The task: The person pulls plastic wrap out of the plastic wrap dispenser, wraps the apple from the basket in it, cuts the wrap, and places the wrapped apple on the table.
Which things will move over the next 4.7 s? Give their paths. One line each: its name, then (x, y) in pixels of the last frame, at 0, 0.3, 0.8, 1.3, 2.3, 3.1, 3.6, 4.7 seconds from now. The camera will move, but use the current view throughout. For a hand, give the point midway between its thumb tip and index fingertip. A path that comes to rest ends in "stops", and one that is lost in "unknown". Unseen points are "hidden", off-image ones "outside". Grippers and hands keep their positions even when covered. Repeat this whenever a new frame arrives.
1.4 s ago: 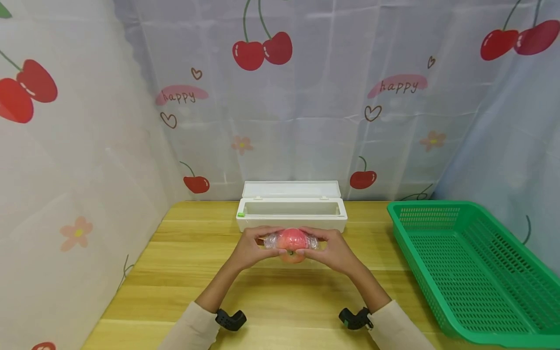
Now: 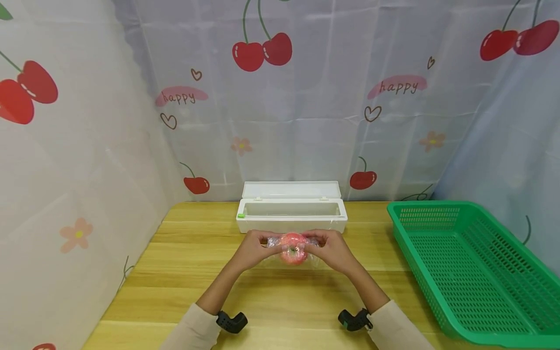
right hand: (303, 241) (303, 243) (304, 244) (300, 243) (302, 242) (304, 242) (305, 244) (303, 254)

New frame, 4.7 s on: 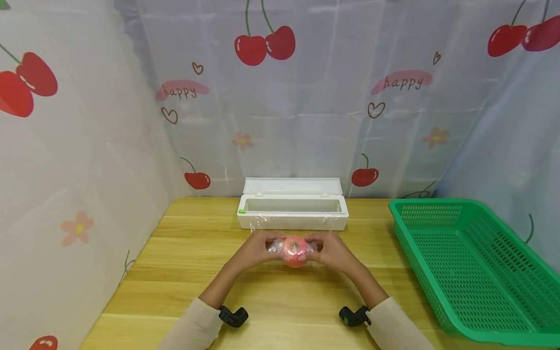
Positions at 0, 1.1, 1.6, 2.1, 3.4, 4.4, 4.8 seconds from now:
clear plastic wrap sheet: (293, 245) (293, 243) (291, 244) (289, 244) (288, 244) (281, 251) (281, 251)
left hand: (291, 249) (291, 246) (282, 233) (252, 205) stops
right hand: (304, 250) (304, 246) (303, 245) (303, 245) (306, 241) (275, 211) (258, 209)

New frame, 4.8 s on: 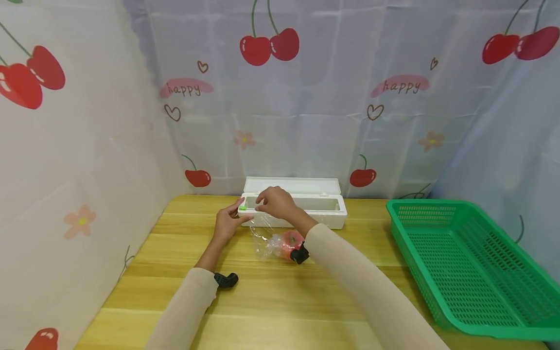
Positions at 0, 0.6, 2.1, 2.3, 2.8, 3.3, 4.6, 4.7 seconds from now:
green cutter slider: (242, 208) (243, 208) (264, 209) (273, 209) (300, 208) (320, 209) (341, 209) (342, 210)
right hand: (258, 207) (248, 209) (273, 211) (283, 211) (310, 213) (328, 212) (349, 211) (349, 211)

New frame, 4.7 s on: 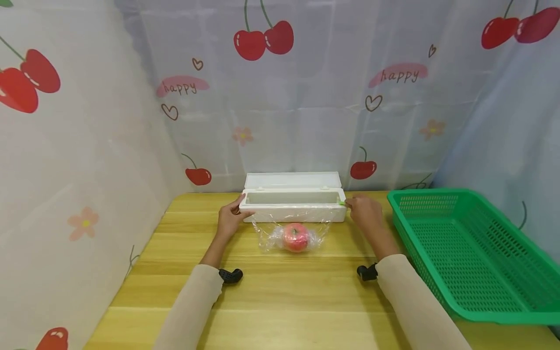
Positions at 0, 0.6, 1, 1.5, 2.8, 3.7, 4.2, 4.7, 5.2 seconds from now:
left hand: (251, 202) (251, 202) (247, 208) (258, 218) (262, 221) (260, 230) (255, 239) (256, 241) (255, 233)
right hand: (350, 204) (349, 207) (339, 217) (334, 214) (336, 217) (340, 225) (342, 230) stops

